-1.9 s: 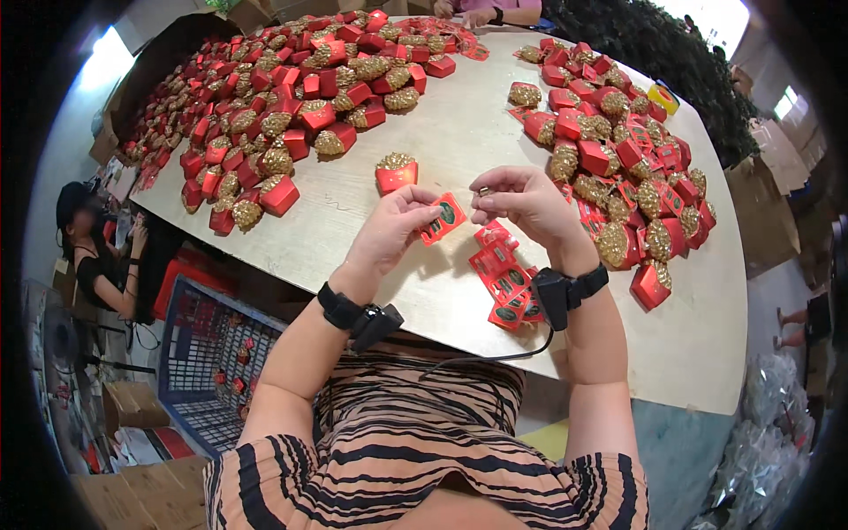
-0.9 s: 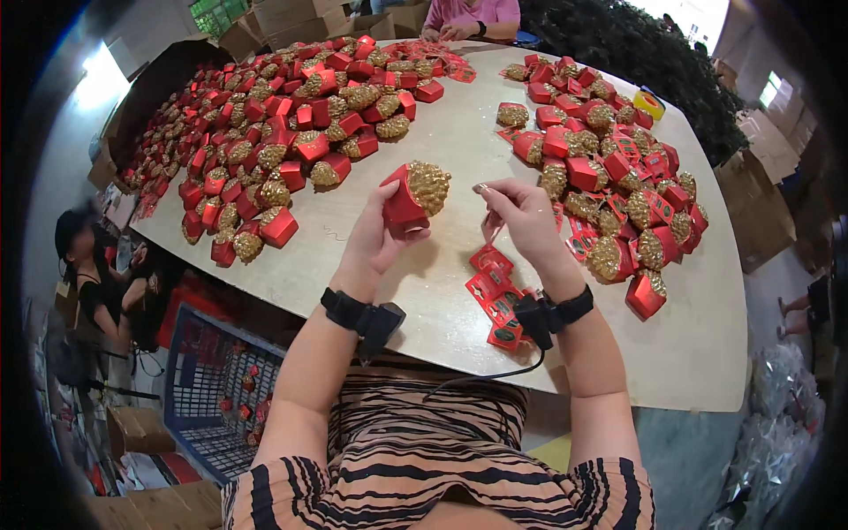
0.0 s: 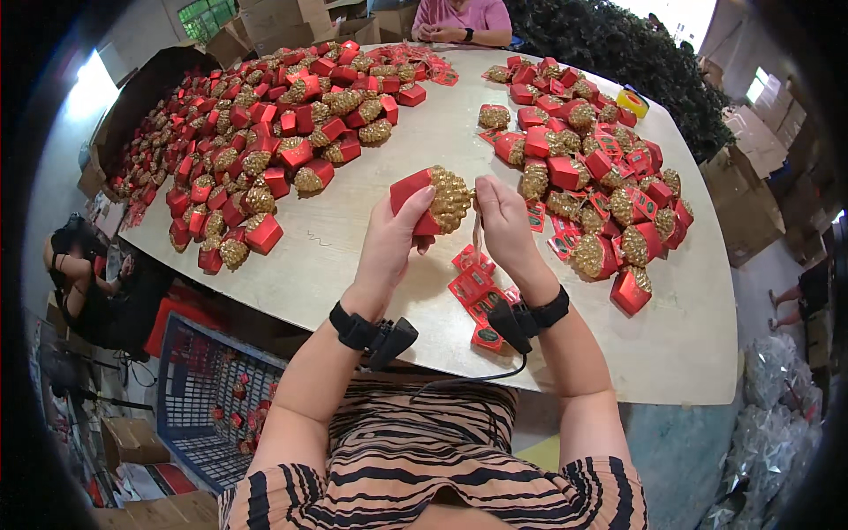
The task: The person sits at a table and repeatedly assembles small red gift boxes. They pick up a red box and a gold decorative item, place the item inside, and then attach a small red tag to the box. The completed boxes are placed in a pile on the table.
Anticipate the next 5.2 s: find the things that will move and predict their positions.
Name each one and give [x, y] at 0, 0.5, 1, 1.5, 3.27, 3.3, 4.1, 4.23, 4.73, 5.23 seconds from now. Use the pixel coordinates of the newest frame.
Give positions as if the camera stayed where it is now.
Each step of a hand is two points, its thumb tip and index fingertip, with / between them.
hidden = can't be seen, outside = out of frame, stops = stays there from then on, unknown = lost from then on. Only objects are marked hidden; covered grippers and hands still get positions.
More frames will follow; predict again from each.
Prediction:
red and gold fries-shaped box: [429, 201] [435, 198] [577, 138] hidden hidden hidden hidden hidden hidden hidden
red and gold fries-shaped box: [261, 232] [261, 232] [261, 232] [261, 232] [272, 225] [274, 224] [402, 220] [404, 219] [406, 221] [525, 130]
small red tag: hidden hidden [469, 275] [435, 262] [463, 248] [463, 249] [448, 242] [449, 244] [443, 254] [531, 183]
small red tag: hidden hidden [482, 263] [470, 249] hidden hidden [469, 254] stops
left hand: [426, 186]/[435, 191] [440, 191]/[433, 187] [471, 282]/[473, 252] [442, 237]/[442, 238] [285, 236]/[264, 214] [287, 235]/[265, 213] [394, 205]/[412, 201] [397, 205]/[416, 201] [402, 207]/[415, 198] [431, 211]/[432, 199]
right hand: [481, 179]/[479, 203] [478, 177]/[477, 198] [579, 151]/[591, 140] [481, 216]/[469, 205] [457, 211]/[446, 199] [456, 211]/[446, 200] [454, 201]/[453, 222] [455, 200]/[456, 221] [451, 200]/[450, 227] [552, 152]/[540, 164]

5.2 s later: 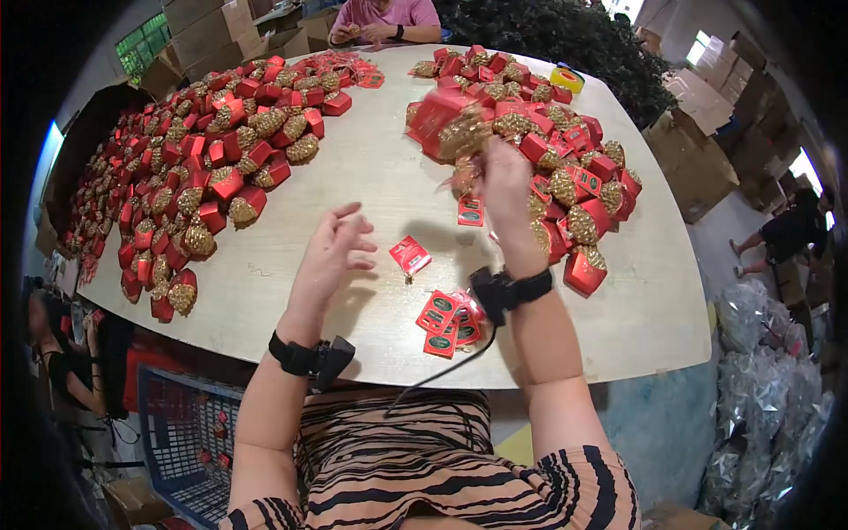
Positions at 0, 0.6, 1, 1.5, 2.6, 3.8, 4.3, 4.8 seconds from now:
red and gold fries-shaped box: [246, 205] [246, 205] [246, 205] [246, 205] [346, 202] [349, 197] [355, 191] hidden
small red tag: [411, 254] [414, 256] [402, 251] hidden [406, 239] [392, 244] [391, 243] hidden
left hand: [362, 225]/[363, 212] [407, 278]/[400, 268] [397, 230]/[390, 233] [345, 217]/[328, 214] [336, 191]/[354, 183] [344, 193]/[351, 178] [346, 197]/[345, 178] [447, 341]/[450, 293]
right hand: [481, 144]/[471, 158] [436, 203]/[431, 194] [401, 235]/[384, 216] [398, 231]/[396, 229] [395, 207]/[400, 225] [402, 191]/[402, 221] [400, 189]/[396, 217] [508, 141]/[523, 125]

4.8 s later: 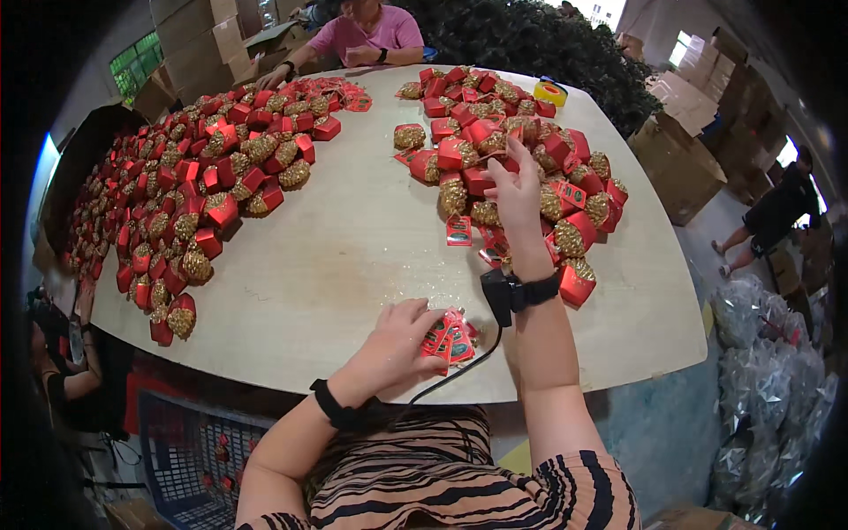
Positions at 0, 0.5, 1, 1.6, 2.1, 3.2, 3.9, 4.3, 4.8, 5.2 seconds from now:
red and gold fries-shaped box: [182, 315] [182, 315] [182, 315] [154, 310] [188, 301] [338, 247] stops
small red tag: [436, 339] [369, 273] [343, 259] [406, 259] hidden hidden [380, 263] [377, 268] [370, 275] [366, 284]
left hand: [441, 359]/[441, 312] [382, 276]/[388, 271] [343, 250]/[353, 248] [189, 293]/[172, 291] [204, 304]/[188, 292] [293, 243]/[310, 226] [328, 241]/[336, 226] [332, 240]/[334, 223] [342, 245]/[321, 220] [342, 253]/[314, 220]
right hand: [492, 160]/[506, 143] [430, 206]/[422, 197] [382, 242]/[374, 231] [395, 218]/[383, 197] [361, 249]/[352, 234] [360, 237]/[364, 253] [384, 219]/[388, 248] [386, 213]/[393, 246] [391, 212]/[393, 247] [383, 219]/[380, 254]

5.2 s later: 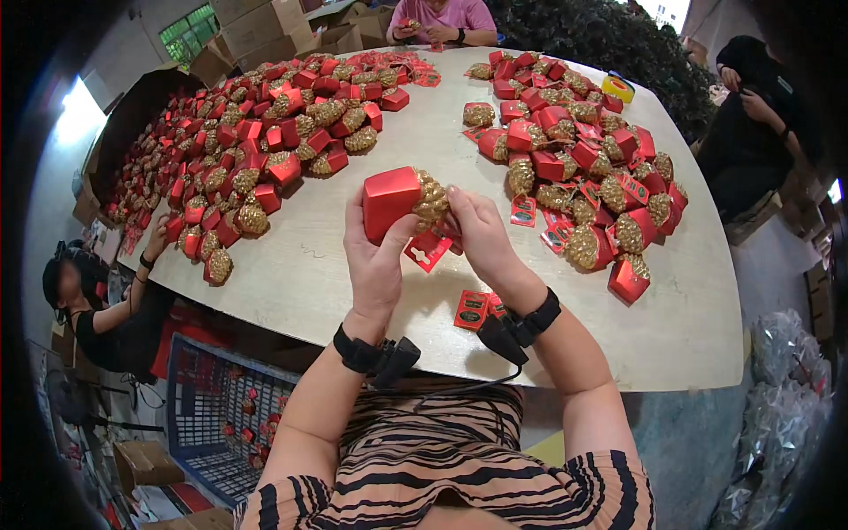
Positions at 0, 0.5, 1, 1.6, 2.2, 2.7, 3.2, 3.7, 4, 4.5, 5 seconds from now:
red and gold fries-shaped box: [404, 203] [540, 108] hidden hidden hidden hidden hidden hidden hidden hidden hidden
red and gold fries-shaped box: [219, 265] [219, 265] [219, 265] [219, 265] [219, 265] [219, 265] [219, 265] [203, 254] [209, 251] [265, 272] [281, 286]
small red tag: [428, 249] [549, 160] hidden hidden hidden hidden hidden hidden hidden hidden hidden
small red tag: [472, 310] [472, 310] [458, 286] [421, 258] [419, 225] [440, 262] [444, 248] [449, 235] [445, 234] hidden hidden
left hand: [408, 215]/[382, 180] [437, 262]/[426, 233] [461, 304]/[456, 278] [427, 235]/[438, 235] [430, 231]/[416, 230] [429, 227]/[427, 228] [410, 228]/[408, 231] [234, 255]/[213, 245] [242, 254]/[226, 249] [269, 278]/[248, 252] [277, 281]/[262, 266]
right hand: [451, 187]/[445, 222] [572, 129]/[556, 146] [504, 171]/[501, 165] [436, 243]/[436, 213] [435, 220]/[426, 213] [429, 238]/[416, 199] [438, 231]/[438, 229] [452, 217]/[454, 223] [450, 216]/[450, 220] [434, 211]/[441, 208] [441, 214]/[443, 210]

